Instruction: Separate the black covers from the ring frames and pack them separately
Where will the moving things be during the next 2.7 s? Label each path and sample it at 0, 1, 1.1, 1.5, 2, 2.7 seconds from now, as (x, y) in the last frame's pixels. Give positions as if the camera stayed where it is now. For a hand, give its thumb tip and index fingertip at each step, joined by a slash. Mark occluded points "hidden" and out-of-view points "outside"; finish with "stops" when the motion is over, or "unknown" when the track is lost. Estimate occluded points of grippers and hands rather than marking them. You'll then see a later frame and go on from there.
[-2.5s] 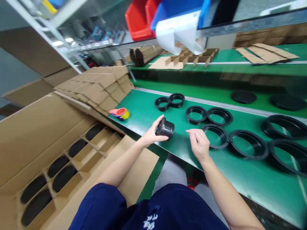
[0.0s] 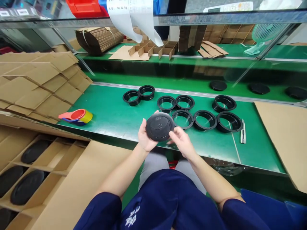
black round vent cover: (160, 127) (162, 129) (162, 128) (162, 123) (176, 112) (143, 120)
left hand: (146, 117)/(157, 112) (149, 118)/(161, 117) (150, 118)/(162, 117) (152, 115)/(163, 115) (160, 105)/(157, 100) (128, 125)/(127, 121)
right hand: (170, 131)/(169, 130) (176, 122)/(166, 121) (176, 122)/(166, 120) (161, 140)/(159, 122) (170, 127)/(176, 104) (141, 131)/(144, 112)

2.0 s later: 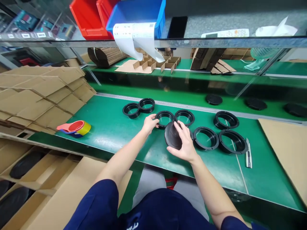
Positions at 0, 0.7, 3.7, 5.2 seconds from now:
black round vent cover: (173, 135) (146, 135) (45, 171) (45, 171)
black round vent cover: (214, 100) (214, 100) (164, 113) (138, 162)
left hand: (160, 120)/(157, 115) (124, 142)/(124, 137) (125, 129)/(119, 115) (131, 179)/(133, 144)
right hand: (167, 147)/(175, 123) (138, 148)/(143, 128) (172, 119)/(177, 121) (152, 165)/(159, 171)

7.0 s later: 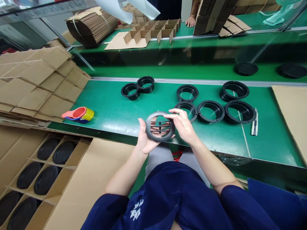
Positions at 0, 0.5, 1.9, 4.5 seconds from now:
black round vent cover: (160, 127) (162, 126) (162, 115) hidden
left hand: (140, 116)/(160, 113) (143, 114)/(163, 113) (143, 117)/(142, 113) (120, 128)/(119, 117)
right hand: (175, 119)/(164, 117) (178, 119)/(166, 116) (157, 127)/(159, 107) (161, 118)/(160, 118)

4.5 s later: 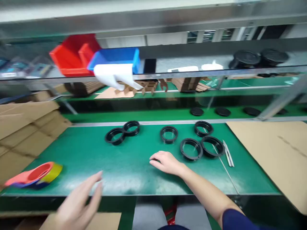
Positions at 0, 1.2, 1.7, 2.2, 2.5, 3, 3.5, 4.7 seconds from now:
black round vent cover: (197, 111) (197, 111) (197, 111) (193, 110) (175, 103) (151, 155) (155, 174) (171, 149)
slim white utility knife: (227, 155) (179, 103) (160, 98) hidden hidden hidden hidden hidden
left hand: (104, 185)/(107, 169) (165, 154)/(168, 154) unknown
right hand: (151, 163)/(150, 163) (184, 107)/(183, 107) (169, 100)/(166, 99) (195, 108)/(197, 109) (178, 104)/(183, 106) (157, 165)/(157, 163) (164, 169)/(157, 164) (166, 164)/(171, 136)

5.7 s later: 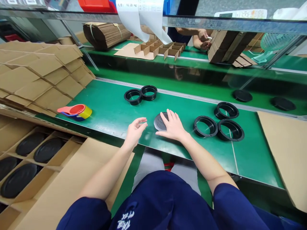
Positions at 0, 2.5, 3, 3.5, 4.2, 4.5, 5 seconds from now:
black round vent cover: (242, 96) (242, 96) (233, 89) (221, 83) (163, 122) (151, 134) (155, 138)
right hand: (156, 133)/(161, 114) (171, 118)/(169, 120) (234, 80)/(231, 83) (225, 82)/(229, 85) (172, 132)/(173, 134) (164, 143)/(166, 145) (162, 142)/(169, 142)

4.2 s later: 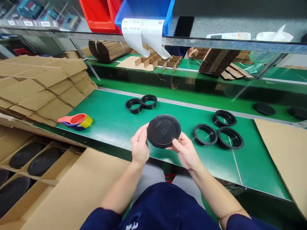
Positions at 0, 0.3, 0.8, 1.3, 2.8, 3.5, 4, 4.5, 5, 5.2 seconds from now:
black round vent cover: (164, 131) (154, 144) (158, 149) (161, 146) (172, 134) (171, 130) (208, 123) (179, 131) (204, 123) (205, 121)
black ring frame: (205, 135) (205, 135) (205, 135) (205, 135) (205, 135) (205, 135) (190, 134) (174, 134) (180, 132) (180, 132)
left hand: (143, 129)/(149, 124) (139, 143)/(145, 131) (149, 147)/(154, 139) (147, 136)/(156, 135) (158, 124)/(168, 123) (155, 122)/(166, 121) (195, 124)/(191, 122) (170, 129)/(168, 124) (183, 124)/(183, 122) (183, 122)/(183, 124)
right hand: (173, 141)/(174, 143) (166, 153)/(167, 154) (163, 152)/(170, 151) (175, 140)/(173, 146) (177, 129)/(168, 132) (175, 132)/(169, 125) (192, 132)/(209, 112) (173, 143)/(179, 123) (197, 124)/(210, 113) (197, 125)/(209, 113)

